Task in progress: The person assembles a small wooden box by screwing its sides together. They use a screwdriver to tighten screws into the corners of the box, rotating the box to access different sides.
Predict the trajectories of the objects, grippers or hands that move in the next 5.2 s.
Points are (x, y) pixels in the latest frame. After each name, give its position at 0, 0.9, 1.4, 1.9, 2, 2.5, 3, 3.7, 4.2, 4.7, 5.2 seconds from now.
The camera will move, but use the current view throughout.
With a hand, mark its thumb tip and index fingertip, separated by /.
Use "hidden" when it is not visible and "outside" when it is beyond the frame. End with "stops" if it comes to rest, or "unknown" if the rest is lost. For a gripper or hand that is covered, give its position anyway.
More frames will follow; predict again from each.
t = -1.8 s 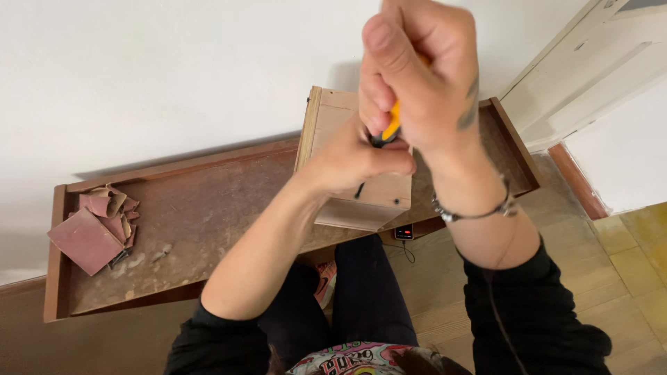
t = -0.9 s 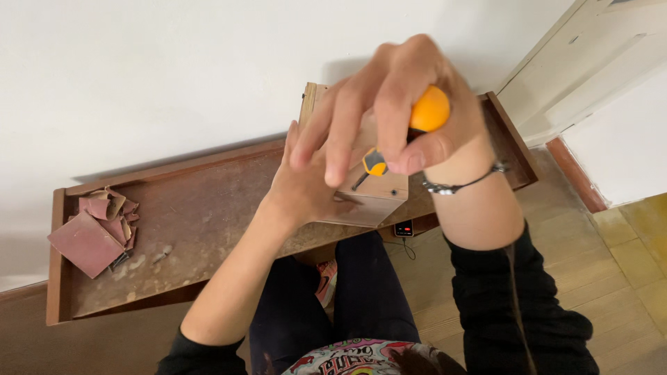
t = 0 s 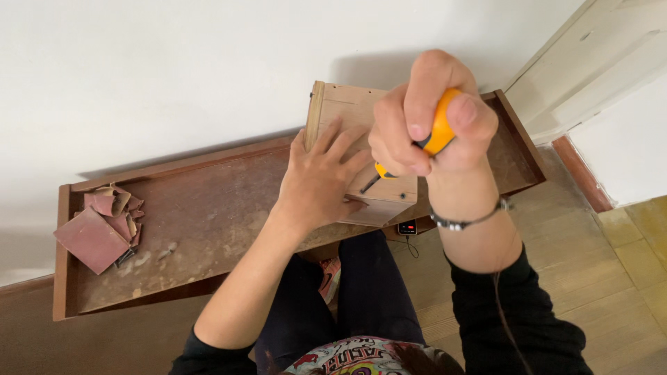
orange and black screwdriver: (409, 154) hidden hidden (450, 235) (469, 217) (432, 208) (491, 213) (429, 154) (387, 159) (367, 142) (351, 154)
small plywood box: (361, 152) (346, 154) (346, 154) (346, 154) (346, 154) (356, 163) (353, 168) stops
small dark screw: hidden hidden hidden (276, 198) (287, 172) (311, 188) (330, 205) (329, 205) (330, 208) (333, 208) (328, 215)
small dark screw: (362, 192) (374, 205) stops
left hand: (361, 209)/(377, 145) (215, 229)/(206, 220) (184, 245)/(185, 246) (270, 201)/(280, 195) (286, 177)/(294, 172) (313, 192)/(321, 189) (326, 209)/(330, 204) (325, 212)/(334, 210) (327, 210)/(333, 208) (328, 209)/(338, 208) (357, 194)/(334, 176)

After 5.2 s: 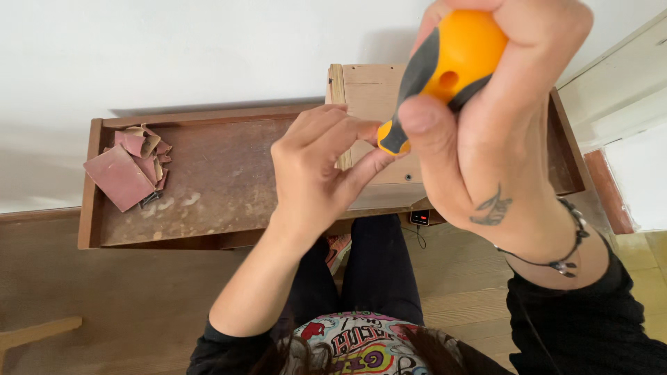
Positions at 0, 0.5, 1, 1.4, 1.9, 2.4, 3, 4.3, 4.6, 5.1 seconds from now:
orange and black screwdriver: (415, 104) (415, 123) (448, 121) (432, 87) (444, 91) (433, 123) (435, 101) (438, 117) (478, 72) (468, 84)
left hand: (402, 156)/(379, 134) (392, 157)/(399, 144) (496, 147)/(476, 138) (467, 118)/(445, 71) (488, 127)/(476, 96) (467, 192)/(449, 158) (370, 180)/(364, 172) (369, 171)/(359, 170) (370, 169)/(360, 171) (376, 178)/(368, 169)
right hand: (422, 103)/(466, 8) (469, 114)/(439, 54) (441, 125)/(460, 50) (386, 73)/(492, 43) (381, 88)/(416, 74) (459, 131)/(448, 64) (437, 57)/(459, 22) (496, 113)/(480, 93) (556, 39)/outside (519, 63)/outside

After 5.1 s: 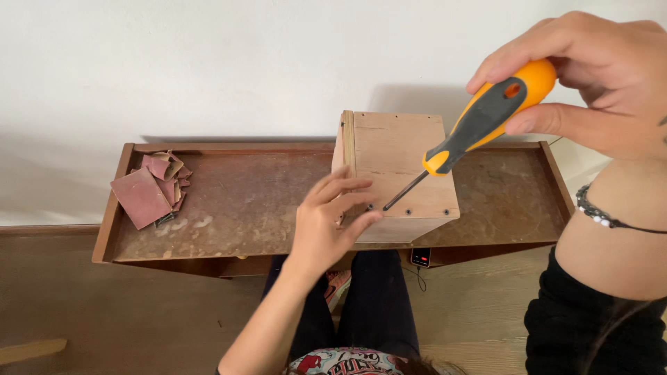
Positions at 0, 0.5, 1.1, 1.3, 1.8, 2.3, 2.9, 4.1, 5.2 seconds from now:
orange and black screwdriver: (461, 139) (466, 147) (475, 151) (476, 152) (482, 155) (479, 154) (457, 144) (453, 161) (426, 136)
left hand: (379, 215)/(372, 205) (381, 208)/(362, 214) (376, 208)/(364, 208) (375, 206)/(366, 208) (371, 205)/(357, 196) (372, 206)/(368, 205) (374, 212)/(369, 195) (378, 214)/(367, 183) (430, 183)/(430, 133)
right hand: (502, 125)/(488, 73) (518, 132)/(505, 79) (529, 139)/(523, 86) (533, 140)/(528, 87) (538, 142)/(535, 93) (533, 143)/(529, 94) (506, 132)/(504, 73) (501, 170)/(492, 117) (348, 131)/(491, 106)

